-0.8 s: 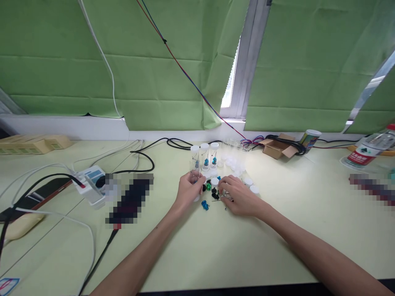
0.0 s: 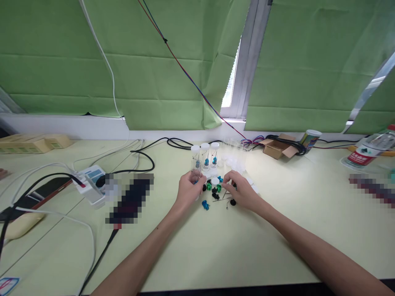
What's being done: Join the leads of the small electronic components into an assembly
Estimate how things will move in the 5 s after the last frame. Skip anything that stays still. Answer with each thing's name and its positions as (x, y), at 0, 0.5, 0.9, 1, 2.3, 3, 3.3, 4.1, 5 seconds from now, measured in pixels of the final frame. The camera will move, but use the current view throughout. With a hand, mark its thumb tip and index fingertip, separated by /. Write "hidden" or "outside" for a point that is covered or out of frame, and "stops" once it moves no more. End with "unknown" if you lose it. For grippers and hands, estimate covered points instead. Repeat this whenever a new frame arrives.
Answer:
clear plastic vial with blue component inside: (195, 175) (206, 178) (211, 183) (212, 184) (212, 185) (204, 182) (208, 181) (227, 171) (227, 170)
thin metal pin: (223, 183) (229, 178) (232, 176) (232, 176) (224, 181) hidden hidden hidden hidden
left hand: (207, 177)/(203, 179) (208, 183)/(207, 185) (209, 189)/(209, 192) (210, 189)/(210, 192) (211, 190)/(210, 193) (212, 174)/(211, 177) (213, 173)/(218, 174) (213, 178)/(211, 175) (196, 183)/(197, 179)
right hand: (224, 183)/(225, 186) (233, 172)/(233, 175) (240, 171)/(239, 173) (239, 172)/(238, 174) (230, 179)/(228, 180) (228, 179)/(225, 180) (221, 188)/(218, 183) (224, 182)/(227, 170) (224, 182)/(226, 171)

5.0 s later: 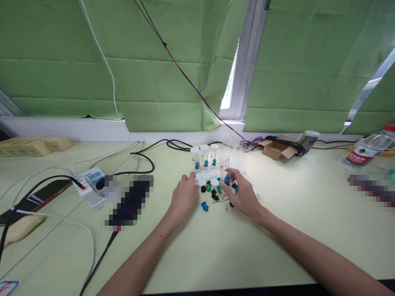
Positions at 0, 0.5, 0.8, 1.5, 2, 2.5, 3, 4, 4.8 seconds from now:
clear plastic vial with blue component inside: (226, 171) (224, 175) (217, 180) (215, 184) stops
left hand: (195, 184)/(197, 180) (201, 168)/(201, 179) (199, 165)/(199, 179) (201, 166)/(201, 177) (203, 168)/(203, 179) (207, 170)/(206, 179) (209, 174)/(207, 180) (207, 174)/(205, 182) (204, 174)/(204, 183)
right hand: (223, 183)/(225, 172) (223, 185)/(223, 174) (220, 190)/(219, 177) (219, 195)/(216, 183) stops

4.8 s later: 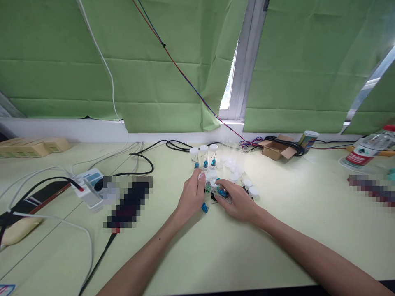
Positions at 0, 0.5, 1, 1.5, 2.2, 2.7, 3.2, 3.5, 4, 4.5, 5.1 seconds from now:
left hand: (204, 174)/(203, 184) (204, 176)/(205, 183) (211, 178)/(205, 186) (209, 177)/(203, 186) (208, 178)/(204, 187) (212, 180)/(208, 177) (214, 180)/(210, 181) (214, 181)/(209, 181) (217, 182)/(209, 165) (215, 182)/(207, 168) (216, 182)/(211, 173)

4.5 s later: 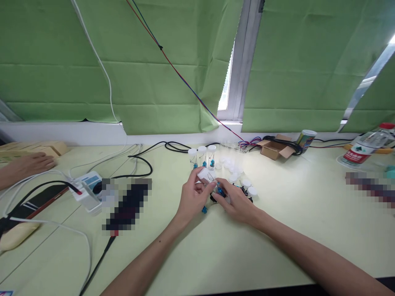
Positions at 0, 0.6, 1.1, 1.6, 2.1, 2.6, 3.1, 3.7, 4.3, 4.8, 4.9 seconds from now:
clear plastic vial with blue component inside: (214, 183) (212, 185) (212, 187) (212, 187) (220, 183) (227, 179) (228, 179) (229, 179) (224, 183) (193, 166) (188, 166)
white vial cap: (202, 173) (201, 178) (200, 180) (200, 180) (212, 172) (229, 168) (231, 170) (233, 172) (231, 179) (192, 154) (186, 155)
left hand: (214, 183)/(206, 169) (214, 183)/(209, 174) (214, 183)/(208, 180) (214, 184)/(208, 181) (207, 180)/(205, 169) (212, 185)/(213, 186) (214, 187)/(217, 180) (215, 188)/(219, 185) (217, 189)/(218, 181) (197, 174)/(192, 173) (193, 173)/(188, 173)
right hand: (216, 195)/(213, 184) (217, 193)/(211, 191) (216, 196)/(210, 189) (216, 196)/(210, 190) (219, 189)/(220, 183) (225, 181)/(229, 174) (224, 183)/(231, 167) (224, 184)/(231, 168) (223, 187)/(227, 176) (222, 188)/(223, 176) (223, 187)/(223, 177)

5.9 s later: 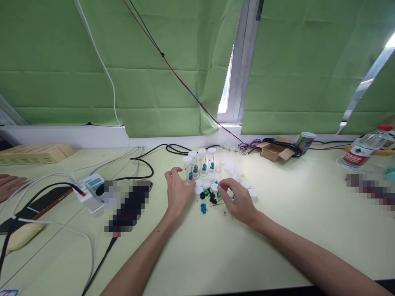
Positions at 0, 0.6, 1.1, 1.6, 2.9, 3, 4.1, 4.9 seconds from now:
small blue component: (203, 209) (203, 209) (203, 209) (203, 209) (203, 209) (203, 209) (206, 212) (205, 198)
left hand: (192, 178)/(183, 171) (207, 188)/(207, 191) (209, 190)/(208, 193) (208, 193)/(208, 194) (212, 198)/(211, 202) (212, 198)/(211, 203) (210, 199)/(203, 210) (204, 185)/(197, 197)
right hand: (221, 189)/(219, 189) (220, 189)/(218, 190) (220, 190)/(217, 192) (220, 191)/(217, 192) (220, 192)/(215, 192) (220, 192)/(215, 192) (221, 191)/(215, 192) (216, 195)/(213, 193)

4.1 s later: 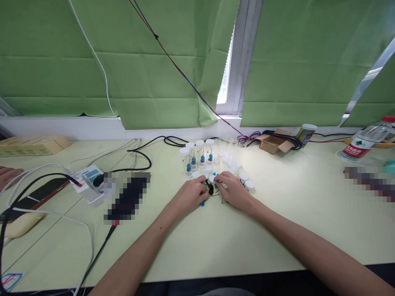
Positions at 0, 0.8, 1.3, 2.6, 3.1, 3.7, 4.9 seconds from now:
small blue component: (202, 203) (202, 189) (208, 188) (208, 178) stops
left hand: (207, 190)/(200, 201) (201, 177)/(194, 189) (206, 177)/(199, 190) (211, 180)/(211, 180) stops
right hand: (218, 183)/(212, 184) (213, 187)/(210, 185) (210, 193)/(206, 189) (227, 168)/(227, 176) (227, 175)/(233, 180) (226, 192)/(229, 193) (226, 184)/(227, 189)

